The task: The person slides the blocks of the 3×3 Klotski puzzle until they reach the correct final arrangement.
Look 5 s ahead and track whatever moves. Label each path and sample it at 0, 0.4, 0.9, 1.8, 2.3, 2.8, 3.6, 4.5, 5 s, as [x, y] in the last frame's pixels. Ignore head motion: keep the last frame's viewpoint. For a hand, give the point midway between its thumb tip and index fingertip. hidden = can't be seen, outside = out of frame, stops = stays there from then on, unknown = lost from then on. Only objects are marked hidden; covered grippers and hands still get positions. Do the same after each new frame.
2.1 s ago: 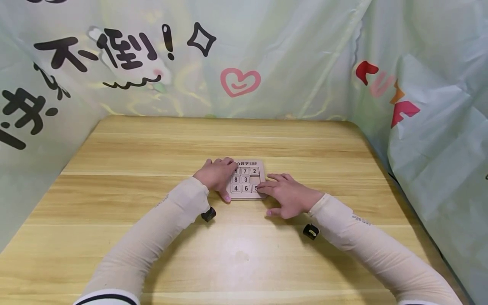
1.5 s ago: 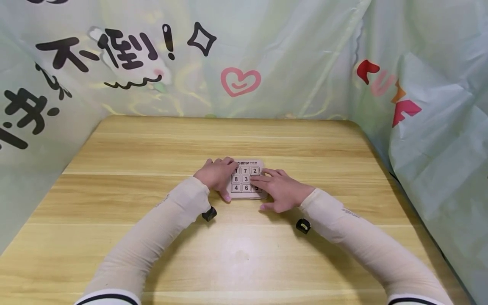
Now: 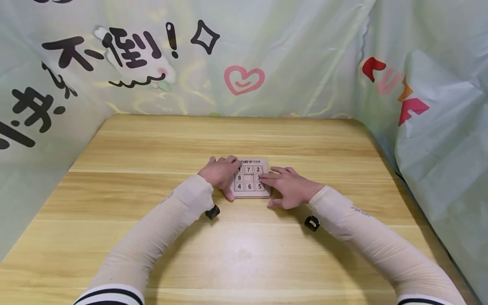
right hand: [268, 192] [267, 190] [255, 184] [254, 177] [254, 180] [256, 186] [259, 191] [262, 181] [258, 182]

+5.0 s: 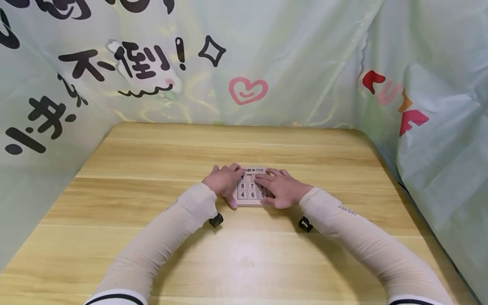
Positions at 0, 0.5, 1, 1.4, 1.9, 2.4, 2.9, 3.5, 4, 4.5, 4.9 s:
right hand: [261, 189] [258, 190] [255, 190] [258, 192] [265, 196] [265, 194] [264, 191] [263, 190] [259, 198] [264, 198] [263, 201]

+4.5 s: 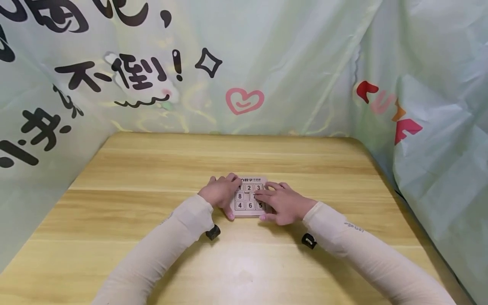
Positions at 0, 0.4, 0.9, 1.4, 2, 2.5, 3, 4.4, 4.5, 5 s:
wooden tile numbered 5: [261, 205] [261, 205] [261, 205] [261, 205] [261, 205] [261, 205] hidden [253, 204] stops
wooden tile numbered 6: [250, 205] [250, 205] [250, 205] [250, 205] [250, 204] [250, 204] [250, 199] [249, 195] stops

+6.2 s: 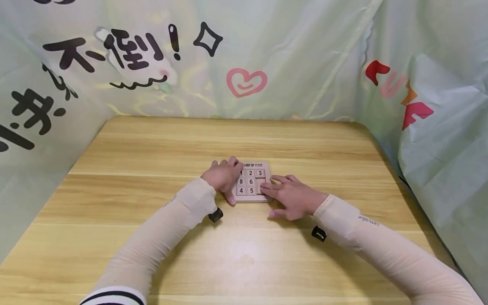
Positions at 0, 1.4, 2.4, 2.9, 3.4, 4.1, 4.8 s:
right hand: [268, 203] [266, 196] [262, 203] [259, 203] [258, 197] [251, 204] [260, 205]

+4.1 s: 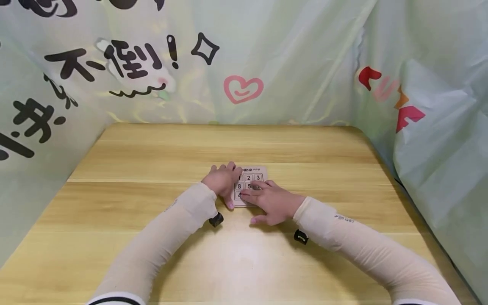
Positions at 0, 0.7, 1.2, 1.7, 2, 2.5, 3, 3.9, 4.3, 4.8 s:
wooden tile numbered 4: [240, 195] [249, 194] hidden hidden hidden hidden [249, 195] [249, 195] [249, 194] [249, 189]

